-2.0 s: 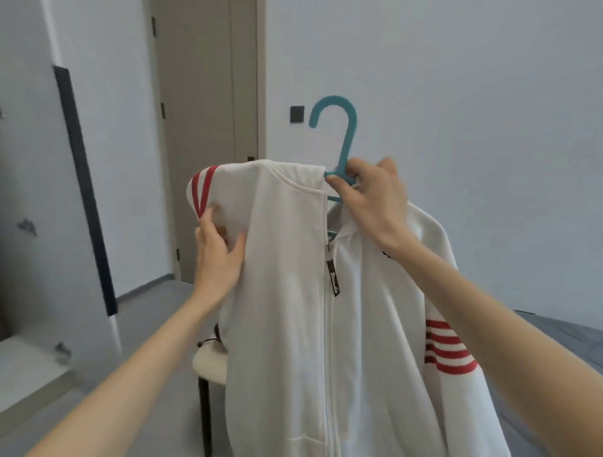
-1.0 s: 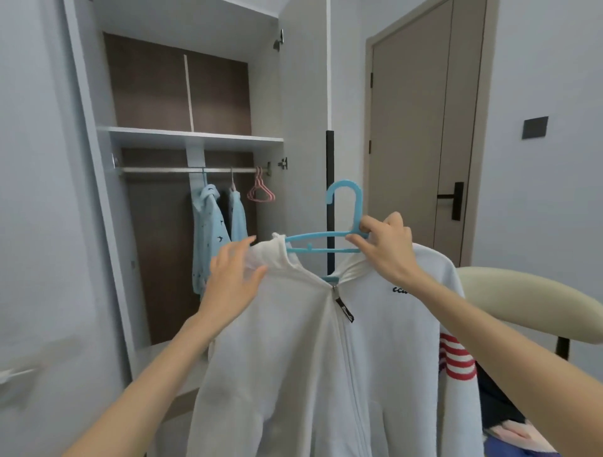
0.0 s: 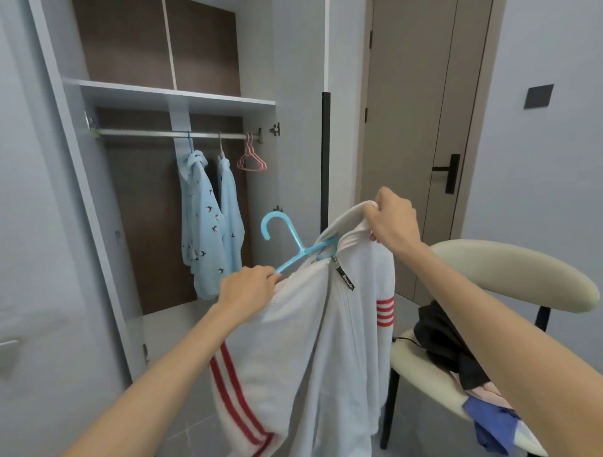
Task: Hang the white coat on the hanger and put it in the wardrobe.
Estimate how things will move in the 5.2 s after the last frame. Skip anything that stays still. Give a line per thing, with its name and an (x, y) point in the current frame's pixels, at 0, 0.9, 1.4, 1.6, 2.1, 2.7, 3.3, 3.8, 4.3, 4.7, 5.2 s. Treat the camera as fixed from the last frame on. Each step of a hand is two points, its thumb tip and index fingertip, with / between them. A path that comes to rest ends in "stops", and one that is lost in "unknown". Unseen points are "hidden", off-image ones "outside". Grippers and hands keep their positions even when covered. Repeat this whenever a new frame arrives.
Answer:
white zip jacket with red stripes: (320, 349) (294, 374) (304, 373) (311, 382) (323, 390) (331, 393) (339, 404) (333, 403) (341, 387) stops
blue plastic hanger: (303, 251) (307, 241) (303, 237) (326, 252) (352, 256) (335, 275) (355, 273) (348, 273) (352, 253) (356, 249) (351, 249)
left hand: (278, 271)/(271, 285) (270, 241)/(273, 253) (267, 243)/(270, 252) (287, 248)/(291, 257) (289, 254)/(261, 234) (262, 261)/(262, 275) (274, 270)/(277, 275) (267, 262)/(274, 266) (238, 285)/(237, 273) (217, 246)/(228, 251) (247, 260)/(257, 272)
right hand: (374, 206)/(379, 212) (373, 249)/(367, 255) (398, 236)/(386, 242) (358, 258)/(338, 245) (343, 239)/(342, 249) (331, 264)/(330, 271) (348, 256)/(349, 272) (343, 255)/(344, 270) (350, 235)/(353, 250) (354, 230)/(358, 243) (348, 231)/(353, 243)

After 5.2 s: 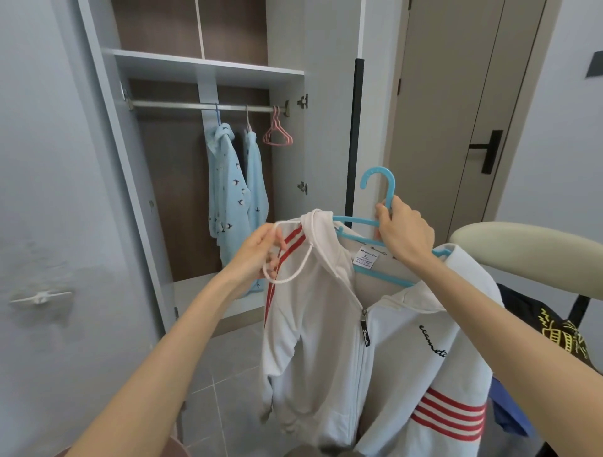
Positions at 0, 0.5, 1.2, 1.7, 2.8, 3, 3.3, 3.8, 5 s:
white zip jacket with red stripes: (367, 353) (370, 356) (372, 359) (359, 364) (338, 365) (329, 348) (319, 349) (306, 355) (352, 350)
blue plastic hanger: (382, 221) (383, 229) (379, 226) (371, 241) (344, 231) (335, 212) (325, 212) (307, 231) (330, 236)
left hand: (277, 228)/(286, 240) (260, 239)/(273, 247) (312, 220)/(293, 225) (284, 224)/(288, 237) (314, 232)/(308, 243) (306, 217)/(302, 225) (295, 219)/(295, 227) (280, 239)/(278, 247) (306, 250)/(306, 262)
right hand: (380, 203)/(383, 216) (384, 213)/(384, 226) (372, 211)/(373, 221) (364, 227)/(364, 235) (421, 228)/(419, 254) (411, 266)/(402, 284) (394, 263)/(394, 270) (420, 234)/(410, 244) (396, 188)/(389, 185)

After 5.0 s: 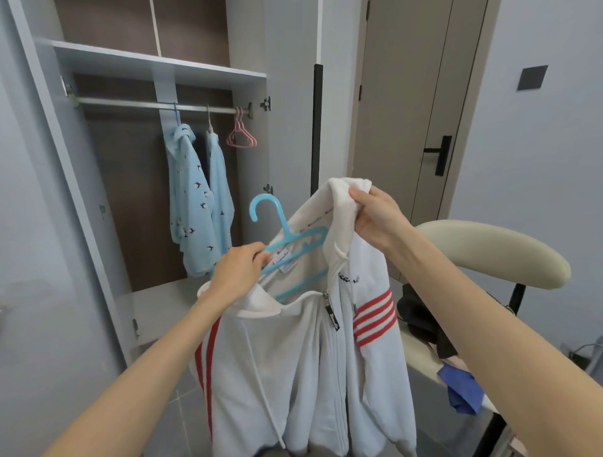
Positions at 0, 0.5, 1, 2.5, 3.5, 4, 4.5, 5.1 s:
white zip jacket with red stripes: (311, 349) (284, 346) (285, 373) (291, 286) (265, 210) (269, 185) (254, 178) (238, 179)
blue plastic hanger: (288, 237) (306, 226) (307, 235) (296, 181) (268, 106) (255, 103) (239, 111) (229, 113)
left hand: (265, 252)/(265, 264) (273, 224)/(277, 234) (277, 230)/(279, 237) (233, 188)/(235, 195) (241, 122)/(241, 119) (230, 120)/(230, 119) (210, 116)/(205, 113) (214, 130)/(207, 122)
right hand: (349, 189)/(342, 186) (368, 234)/(374, 195) (313, 236)/(313, 242) (301, 183)/(300, 192) (267, 116)/(267, 114) (254, 111)/(253, 112) (238, 116)/(238, 120) (228, 118)/(229, 118)

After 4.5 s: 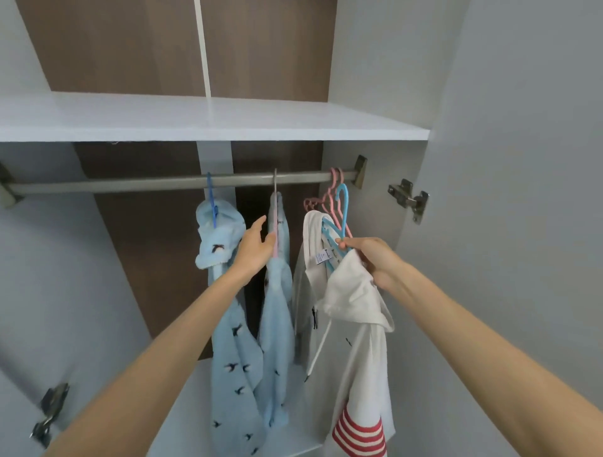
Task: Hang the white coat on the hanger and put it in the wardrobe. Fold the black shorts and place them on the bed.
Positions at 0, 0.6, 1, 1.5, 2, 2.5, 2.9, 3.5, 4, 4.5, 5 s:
white zip jacket with red stripes: (347, 344) (313, 304) (323, 304) (323, 309) stops
blue plastic hanger: (342, 234) (315, 192) (316, 203) stops
left hand: (272, 232)/(263, 214) (281, 231)/(271, 203) (278, 230)/(273, 205) (267, 213)/(265, 198) (254, 249)/(251, 226) (264, 417)/(265, 366) outside unknown
right hand: (337, 247)/(335, 249) (312, 203)/(315, 198) (320, 209)/(312, 215) (331, 199)/(328, 191) (349, 242)/(340, 228) outside/(384, 417) outside unknown

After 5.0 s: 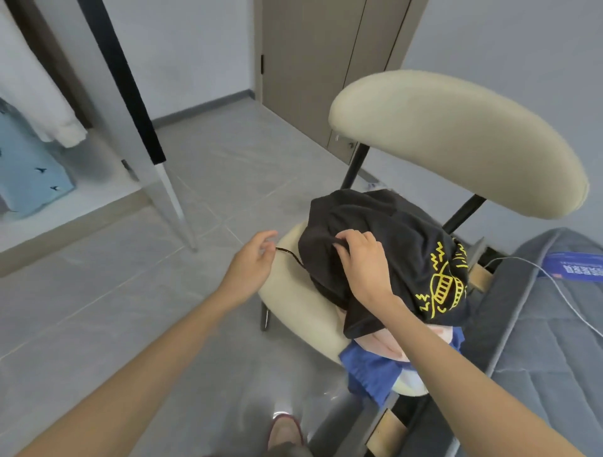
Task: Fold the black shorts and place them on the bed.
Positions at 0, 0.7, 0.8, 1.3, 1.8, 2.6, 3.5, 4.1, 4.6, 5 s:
black shorts with yellow print: (386, 254) outside hidden hidden hidden hidden hidden hidden hidden hidden

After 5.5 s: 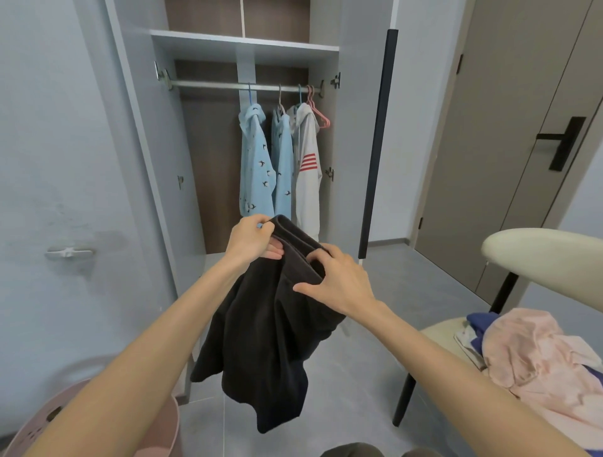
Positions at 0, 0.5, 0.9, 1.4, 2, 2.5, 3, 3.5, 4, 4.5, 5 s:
black shorts with yellow print: (273, 325) (307, 333) (312, 336) (300, 320) (374, 308) (498, 313) outside outside outside outside outside
left hand: (270, 223)/(276, 223) (279, 239)/(259, 225) (286, 242)/(278, 230) (298, 223)/(290, 218) (371, 203)/(359, 195) (579, 216)/(548, 205) outside unknown
right hand: (291, 284)/(305, 260) (315, 246)/(322, 246) (326, 260)/(337, 253) (345, 244)/(340, 237) (433, 204)/(418, 201) outside outside unknown

